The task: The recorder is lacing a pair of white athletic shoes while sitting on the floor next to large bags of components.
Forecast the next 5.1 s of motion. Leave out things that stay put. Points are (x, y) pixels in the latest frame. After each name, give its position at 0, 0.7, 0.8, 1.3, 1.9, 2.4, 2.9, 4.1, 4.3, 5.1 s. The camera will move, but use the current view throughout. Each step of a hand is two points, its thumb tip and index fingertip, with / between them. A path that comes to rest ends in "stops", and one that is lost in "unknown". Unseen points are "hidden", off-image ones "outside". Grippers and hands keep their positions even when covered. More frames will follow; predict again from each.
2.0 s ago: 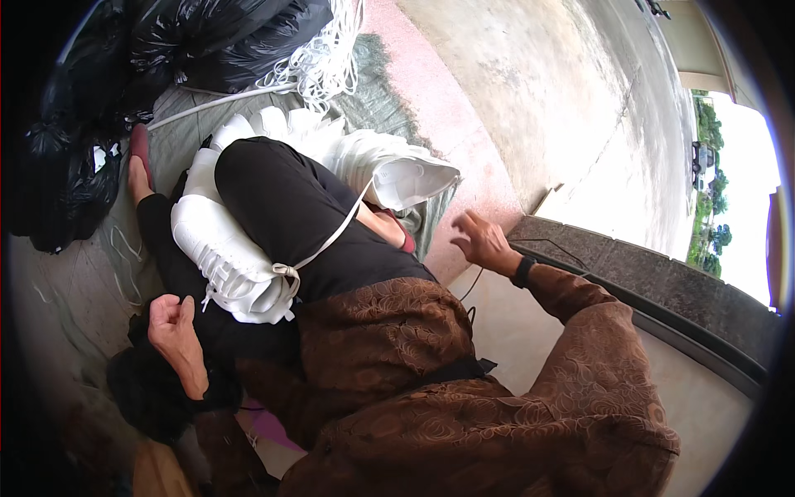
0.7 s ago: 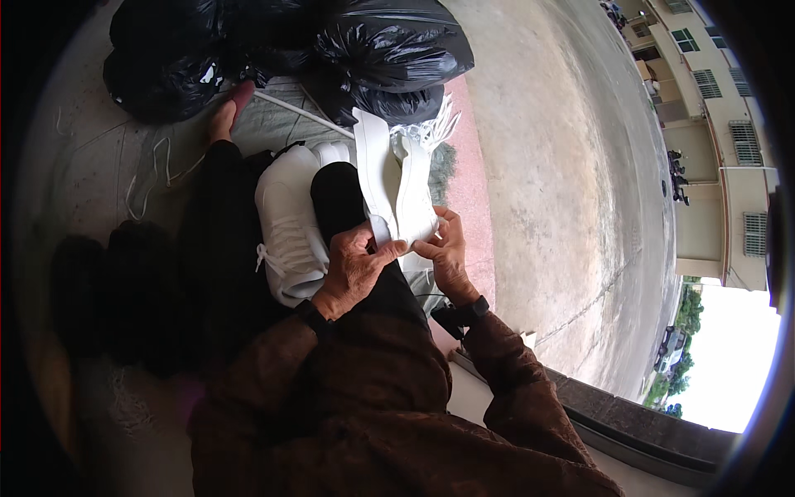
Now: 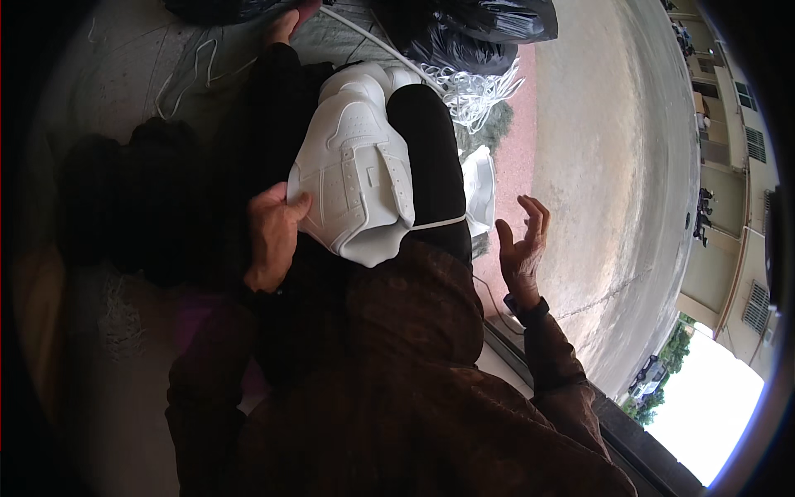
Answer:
white shoe upper: (353, 180) (355, 144) (351, 135) (352, 149) (352, 149) (352, 149) (352, 149) (352, 149) (351, 150) (378, 104)
white shoelace: hidden hidden hidden (459, 112) (466, 83) (367, 157) (307, 171) (307, 54) (304, 53) (314, 43)
left hand: (309, 192)/(316, 191) (329, 192)/(332, 149) (319, 183)/(327, 144) (273, 175)/(269, 155) (311, 134)/(307, 122) (182, 196)/(191, 221) (60, 251)/(61, 244) (319, 126)/(305, 113) (321, 126)/(322, 96) (360, 126)/(356, 96)
right hand: (501, 219)/(515, 205) (384, 192)/(387, 169) (375, 190)/(379, 176) (459, 120)/(456, 116) (447, 104)/(448, 95) (493, 146)/(495, 143) (571, 166)/(573, 167) (394, 83)/(380, 100) (398, 80)/(379, 91) (445, 77)/(421, 85)

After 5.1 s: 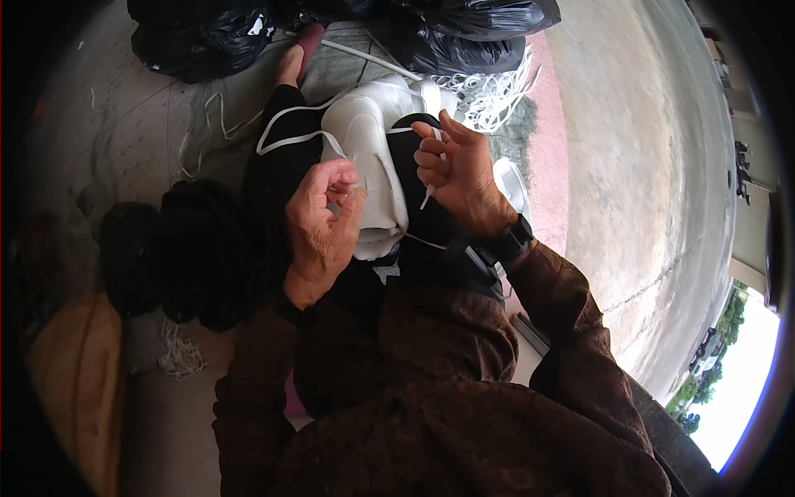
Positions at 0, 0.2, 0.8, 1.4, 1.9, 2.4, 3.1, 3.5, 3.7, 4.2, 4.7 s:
white shoelace: (298, 109) (297, 114) (318, 104) (321, 99) (303, 99) (296, 103) (358, 191) (375, 195) (382, 197) (383, 195) (385, 178)
left hand: (362, 192)/(351, 162) (391, 185)/(395, 185) (392, 179)/(400, 186) (346, 157)/(335, 152) (348, 182)/(346, 133) (344, 183)/(328, 150) (388, 253)/(393, 254) (385, 184)/(364, 194) (387, 175)/(371, 164) (388, 176)/(377, 162) (374, 181)/(369, 175)
right hand: (442, 111)/(419, 126) (438, 85)/(402, 97) (463, 114)/(433, 125) (400, 154)/(410, 157) (386, 163)/(402, 157) (356, 184)/(367, 173) (410, 277)/(424, 272) (394, 187)/(404, 166) (390, 177)/(393, 170) (393, 183)/(395, 179) (391, 186)/(389, 163)

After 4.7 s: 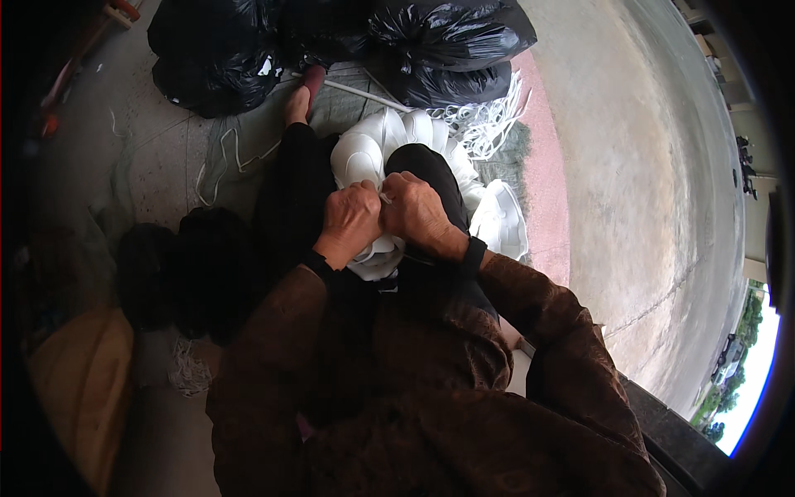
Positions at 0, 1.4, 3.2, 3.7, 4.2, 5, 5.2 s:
white shoe upper: (370, 201) (366, 194) (359, 222) (377, 214) (373, 195) (362, 195) (367, 200)
white shoelace: (381, 201) (350, 185) (411, 133) (375, 199) (365, 185) (356, 180) (365, 192)
left hand: (371, 204)/(367, 198) (339, 137)/(335, 118) (379, 195)/(378, 181) (183, 180)/(191, 171) (321, 199)/(317, 182) (139, 205)/(135, 220) (128, 259)/(127, 264)
right hand: (386, 208)/(385, 187) (321, 266)/(329, 265) unknown

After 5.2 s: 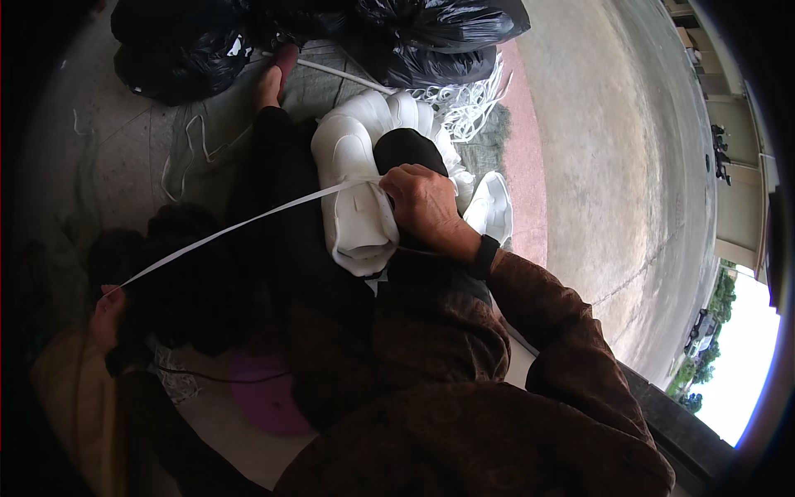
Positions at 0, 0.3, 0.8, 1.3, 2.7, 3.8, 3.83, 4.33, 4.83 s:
white shoe upper: (355, 199) (362, 202) (347, 203) (354, 205) (336, 227) (351, 216) (351, 215) stops
white shoelace: (344, 185) (345, 196) (346, 186) (364, 188) (360, 194) (349, 213) (352, 213) (347, 195) (364, 190)
left hand: (96, 282)/(96, 287) (142, 239)/(148, 233) (320, 193)/(314, 180) (336, 189)/(339, 163) (355, 207)/(350, 203) (360, 214)/(339, 201) (363, 211)/(336, 196) (240, 222)/(241, 226) (336, 220)/(312, 220)
right hand: (387, 187)/(387, 188) (387, 191)/(385, 191) (373, 197)/(383, 190) (383, 205)/(396, 196) (379, 249)/(377, 247) (458, 165)/(449, 179) (466, 164)/(457, 179) (365, 177)/(373, 167) (392, 210)/(393, 201)

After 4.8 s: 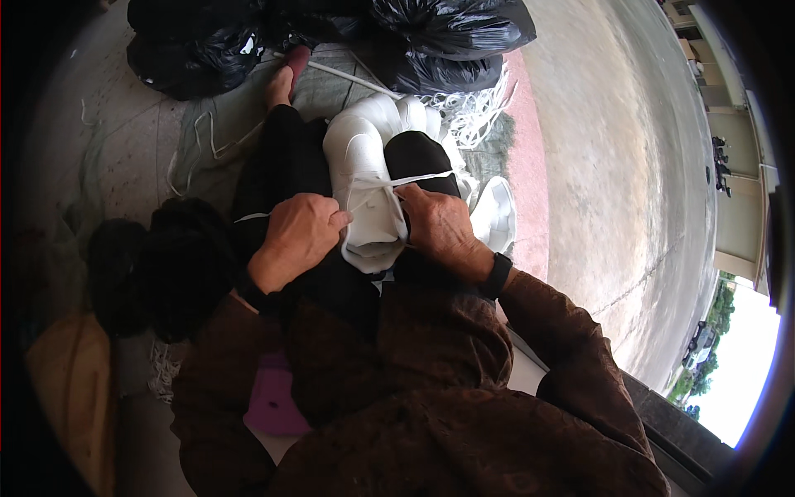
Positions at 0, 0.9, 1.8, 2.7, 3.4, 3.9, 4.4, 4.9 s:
white shoelace: (379, 184) (372, 189) (362, 181) (358, 193) (354, 190) (354, 186) (345, 192) (357, 193)
left hand: (349, 212)/(325, 211) (322, 237)/(305, 250) (344, 202)/(345, 178) (322, 209)/(328, 211) (330, 199)/(327, 198) (340, 208)/(335, 183) (329, 215)/(328, 181) (339, 207)/(343, 203)
right hand: (405, 205)/(407, 196) (394, 204)/(401, 190) (393, 199)/(388, 190) (392, 197)/(394, 190) (379, 200)/(382, 189) (372, 215)/(371, 200) (369, 219)/(368, 201) (363, 176)/(372, 181)

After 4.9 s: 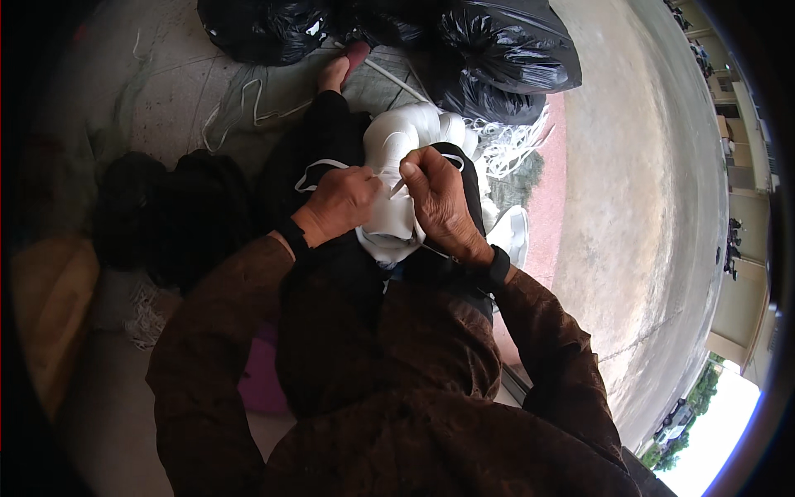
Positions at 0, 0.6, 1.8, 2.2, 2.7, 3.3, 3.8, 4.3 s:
white shoe upper: (390, 193) (407, 192) (397, 189) (391, 184) (394, 192) stops
white shoelace: (389, 181) (395, 186) (397, 179) (404, 177) (402, 185) (399, 181) (398, 175) (408, 183)
left hand: (368, 193)/(372, 189) (375, 163)/(373, 166) (371, 191)/(375, 188) (380, 181)/(376, 182) (388, 197)/(384, 171) (394, 196)/(384, 169) (389, 185)/(388, 157) (384, 186)/(389, 180)
right hand: (401, 165)/(406, 173) (283, 351)/(276, 329) (376, 280)/(388, 272) (387, 261)/(397, 252) (406, 217)/(410, 203) (404, 205)/(411, 194) (407, 189)/(417, 192) (415, 193)/(427, 180)

